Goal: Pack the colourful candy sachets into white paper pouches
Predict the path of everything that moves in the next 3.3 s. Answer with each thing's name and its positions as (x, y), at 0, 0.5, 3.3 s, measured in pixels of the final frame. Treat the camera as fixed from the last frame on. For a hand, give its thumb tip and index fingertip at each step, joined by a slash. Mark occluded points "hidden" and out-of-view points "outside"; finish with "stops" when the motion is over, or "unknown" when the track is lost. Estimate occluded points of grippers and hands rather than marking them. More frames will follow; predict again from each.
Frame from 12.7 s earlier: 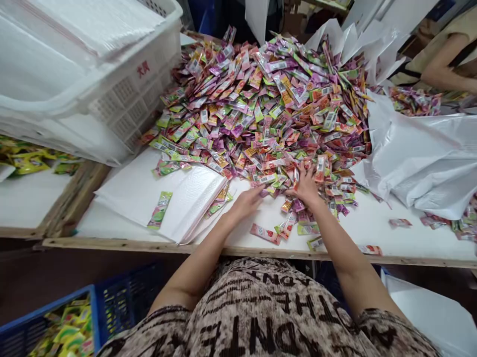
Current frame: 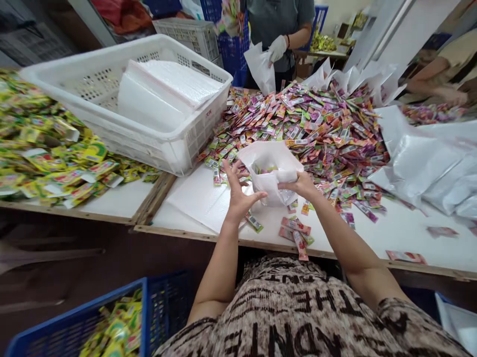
white paper pouch: (271, 172) (306, 184) hidden
left hand: (268, 192)/(239, 160) (293, 211)/(288, 186) (255, 186)/(256, 186)
right hand: (276, 189)/(278, 180) (311, 208)/(313, 189) (322, 209)/(329, 201)

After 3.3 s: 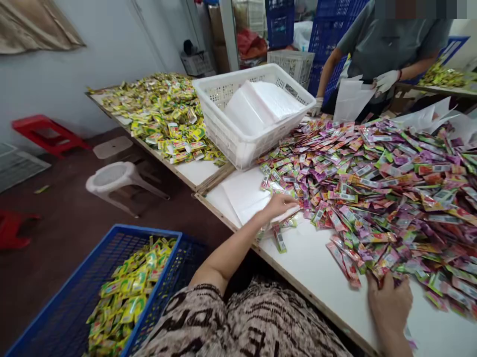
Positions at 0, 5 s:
heap of colourful candy sachets: (380, 193) (435, 197)
left hand: (297, 203)/(299, 204) (371, 185)/(364, 178)
right hand: (366, 267)/(382, 264) (429, 222)/(436, 212)

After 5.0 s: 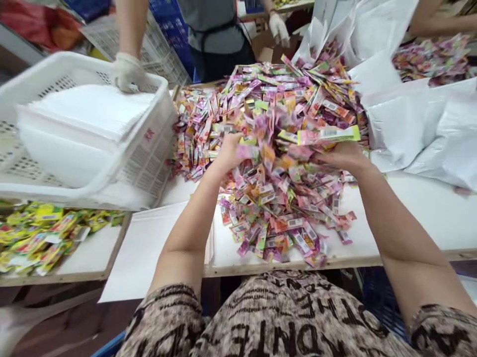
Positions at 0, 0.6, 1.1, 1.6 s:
left hand: (257, 153)/(250, 149) (242, 195)/(233, 188) (264, 150)/(259, 153) (251, 157)/(247, 140)
right hand: (308, 155)/(309, 143) (338, 179)/(341, 172) (297, 156)/(295, 147) (304, 164)/(308, 137)

